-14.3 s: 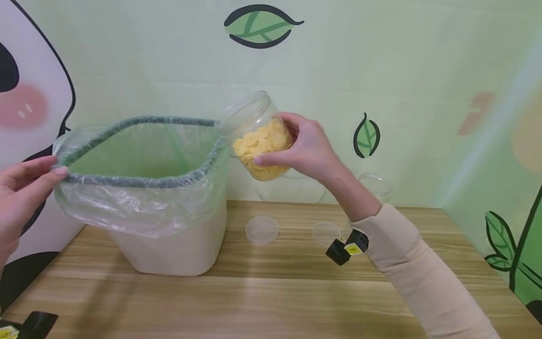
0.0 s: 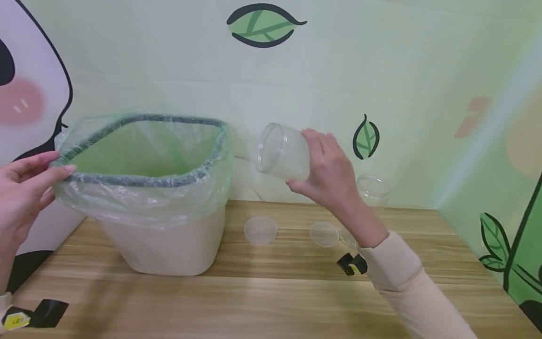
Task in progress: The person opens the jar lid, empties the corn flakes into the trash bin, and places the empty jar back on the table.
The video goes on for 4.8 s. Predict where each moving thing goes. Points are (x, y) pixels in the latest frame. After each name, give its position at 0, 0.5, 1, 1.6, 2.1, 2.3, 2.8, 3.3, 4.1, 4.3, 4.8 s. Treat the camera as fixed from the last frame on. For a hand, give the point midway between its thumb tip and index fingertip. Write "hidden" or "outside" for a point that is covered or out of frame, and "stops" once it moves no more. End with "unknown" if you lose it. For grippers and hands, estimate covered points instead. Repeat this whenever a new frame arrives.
short clear plastic jar: (285, 153) (293, 167) (298, 182) (300, 196) (300, 204) (300, 208) (298, 211) (294, 214) stops
right hand: (291, 159) (297, 173) (300, 185) (299, 200) (299, 205) (299, 206) (298, 208) (295, 211) (291, 213) stops

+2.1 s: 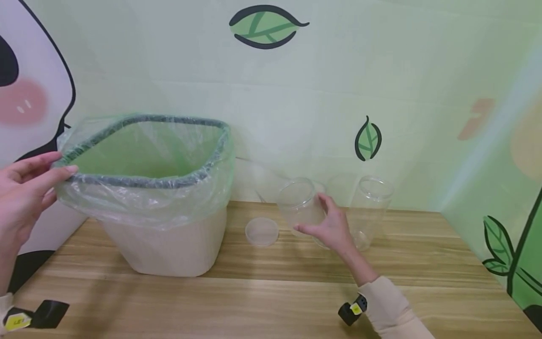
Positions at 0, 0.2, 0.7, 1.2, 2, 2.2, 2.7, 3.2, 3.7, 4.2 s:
short clear plastic jar: (302, 205) (301, 209) (299, 213) (296, 216) (292, 218) (291, 219) (294, 220) stops
right hand: (300, 206) (301, 207) (299, 209) (296, 212) (292, 215) (292, 215) (294, 216) (295, 218) stops

